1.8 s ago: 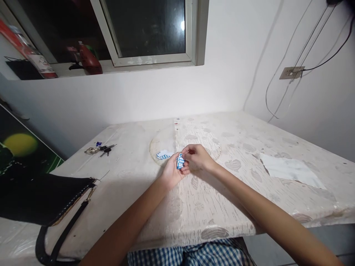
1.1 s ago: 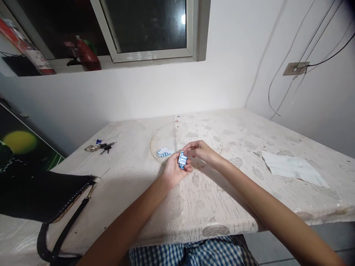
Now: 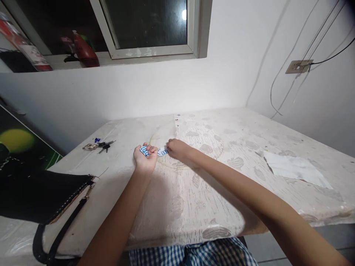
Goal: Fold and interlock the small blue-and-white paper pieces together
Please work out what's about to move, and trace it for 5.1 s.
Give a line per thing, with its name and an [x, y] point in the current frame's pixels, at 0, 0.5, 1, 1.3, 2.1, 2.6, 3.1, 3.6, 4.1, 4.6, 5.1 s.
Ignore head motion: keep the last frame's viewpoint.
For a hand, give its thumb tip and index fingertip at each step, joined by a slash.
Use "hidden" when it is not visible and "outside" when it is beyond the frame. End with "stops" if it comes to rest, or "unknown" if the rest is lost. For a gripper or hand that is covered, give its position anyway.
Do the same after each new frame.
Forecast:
stack of blue-and-white paper pieces: [145, 151] [162, 153] [170, 157] [165, 154] [146, 150] [158, 151] [163, 154] [137, 148] [140, 148] [155, 151] [159, 154]
blue-and-white paper piece: [165, 151] [172, 139] [171, 157] hidden hidden hidden hidden hidden hidden hidden hidden
blue-and-white paper piece: hidden hidden hidden hidden [162, 151] [166, 137] [163, 153] hidden hidden hidden hidden
blue-and-white paper piece: hidden hidden hidden hidden hidden hidden hidden [160, 152] [160, 153] [158, 142] [160, 152]
left hand: [142, 146]/[143, 145] [162, 146]/[165, 146] [172, 150]/[173, 150] [166, 147]/[166, 148] [146, 145]/[147, 144] [155, 144]/[160, 144] [162, 145]/[163, 145] [135, 143]/[137, 142] [136, 143]/[140, 142] [153, 140]/[157, 142] [159, 143]/[162, 146]
right hand: [168, 151]/[169, 152] [175, 137]/[173, 136] [173, 156]/[175, 157] [173, 146]/[173, 141] [165, 156]/[163, 151] [165, 135]/[165, 134] [160, 149]/[161, 150] [163, 153]/[160, 149] [166, 150]/[162, 152] [161, 137]/[157, 136] [163, 147]/[158, 144]

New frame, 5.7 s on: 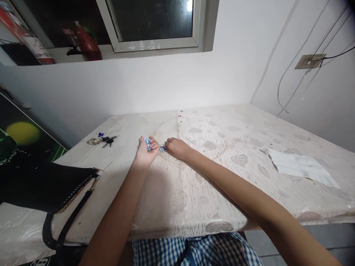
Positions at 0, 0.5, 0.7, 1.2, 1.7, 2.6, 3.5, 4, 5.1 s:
stack of blue-and-white paper pieces: [148, 144] [149, 144] [150, 145] [150, 144] [164, 148] [150, 142] [149, 142] [149, 142] [157, 146]
blue-and-white paper piece: [163, 148] [164, 148] [165, 148] [165, 148] [166, 141] hidden hidden hidden hidden
left hand: [145, 137]/[150, 137] [145, 135]/[150, 137] [145, 135]/[151, 137] [145, 135]/[152, 137] [164, 137]/[168, 138] [145, 133]/[152, 134] stops
right hand: [165, 148]/[167, 149] [168, 150]/[166, 149] [173, 147]/[167, 150] [172, 146]/[166, 149] [168, 133]/[165, 135] [164, 151]/[164, 150] [162, 156]/[162, 153] [164, 152]/[160, 150] [162, 142]/[158, 142]

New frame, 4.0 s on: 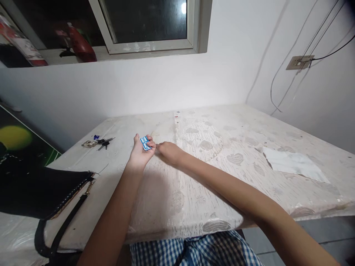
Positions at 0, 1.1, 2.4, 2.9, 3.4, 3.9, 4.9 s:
stack of blue-and-white paper pieces: [145, 143] [153, 147] [167, 151] [169, 154] [169, 156] [174, 151] [176, 145]
right hand: [160, 153]/[156, 151] [158, 143]/[154, 143] [167, 161]/[162, 143] [169, 159]/[171, 156] [169, 159]/[169, 155] [174, 151]/[175, 140] [179, 146]/[179, 143]

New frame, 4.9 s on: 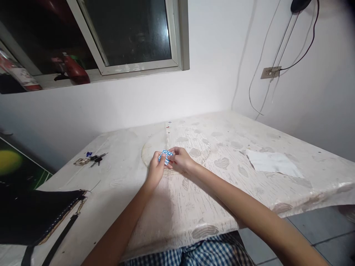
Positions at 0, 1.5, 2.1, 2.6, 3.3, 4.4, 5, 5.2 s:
stack of blue-and-white paper pieces: [166, 156] [167, 153] [166, 153] [161, 157] [160, 158] [159, 162] stops
left hand: [166, 153]/[166, 156] [170, 155]/[166, 152] [166, 154]/[163, 153] [165, 155]/[163, 153] [162, 158]/[162, 152] [159, 154]/[158, 152] [153, 154]/[158, 151] [154, 154]/[159, 150]
right hand: [169, 157]/[168, 154] [169, 154]/[172, 149] [172, 151]/[174, 147] [176, 150]/[177, 145] [174, 155]/[173, 148] [177, 149]/[177, 145] [177, 146]/[180, 145] [177, 148]/[180, 147]

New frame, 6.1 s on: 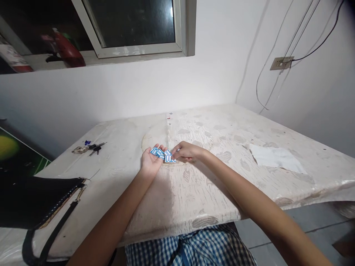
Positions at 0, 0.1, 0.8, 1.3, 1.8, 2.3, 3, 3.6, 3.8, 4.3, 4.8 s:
stack of blue-and-white paper pieces: [158, 153] [158, 153] [160, 155] [162, 153] [162, 154] [161, 155] [158, 155] [147, 144] [149, 142] [157, 145] [164, 147]
small bunch of blue-and-white paper pieces: hidden hidden [173, 152] [172, 152] [171, 152] [172, 151] [166, 152] [195, 131] [196, 129] [189, 135] [181, 141]
left hand: [152, 148]/[156, 145] [153, 148]/[157, 145] [156, 149]/[158, 146] [159, 149]/[160, 146] [159, 148]/[163, 147] [160, 149]/[162, 146] [159, 149]/[158, 148] [148, 141]/[146, 137] [151, 138]/[149, 134] [157, 113]/[159, 106] [156, 111]/[160, 101]
right hand: [173, 159]/[174, 159] [173, 159]/[174, 158] [169, 158]/[168, 157] [169, 155]/[169, 155] [166, 155]/[165, 153] [167, 151]/[166, 151] [160, 150]/[163, 153] [190, 128]/[191, 122] [189, 126]/[191, 121] [181, 115]/[175, 109] [180, 110]/[172, 111]

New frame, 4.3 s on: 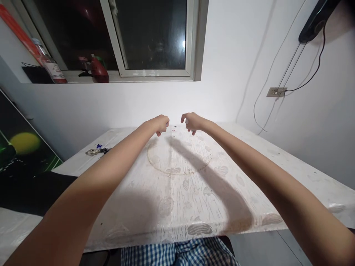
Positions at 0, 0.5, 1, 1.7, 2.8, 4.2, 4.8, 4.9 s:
stack of blue-and-white paper pieces: [163, 153] [169, 156] [166, 159] [174, 156] hidden [174, 151] [173, 156] [173, 157]
small bunch of blue-and-white paper pieces: [192, 147] [185, 152] [180, 152] [185, 157] [183, 152] [185, 150] hidden hidden
left hand: [166, 126]/[168, 120] [166, 124]/[170, 117] [176, 145]/[174, 144] [166, 146]/[170, 138] unknown
right hand: [186, 130]/[182, 125] [186, 125]/[179, 125] [181, 158]/[180, 154] [188, 147]/[181, 141] [187, 154]/[180, 148] [187, 149]/[182, 145] [181, 149]/[178, 146] [181, 153]/[177, 147]

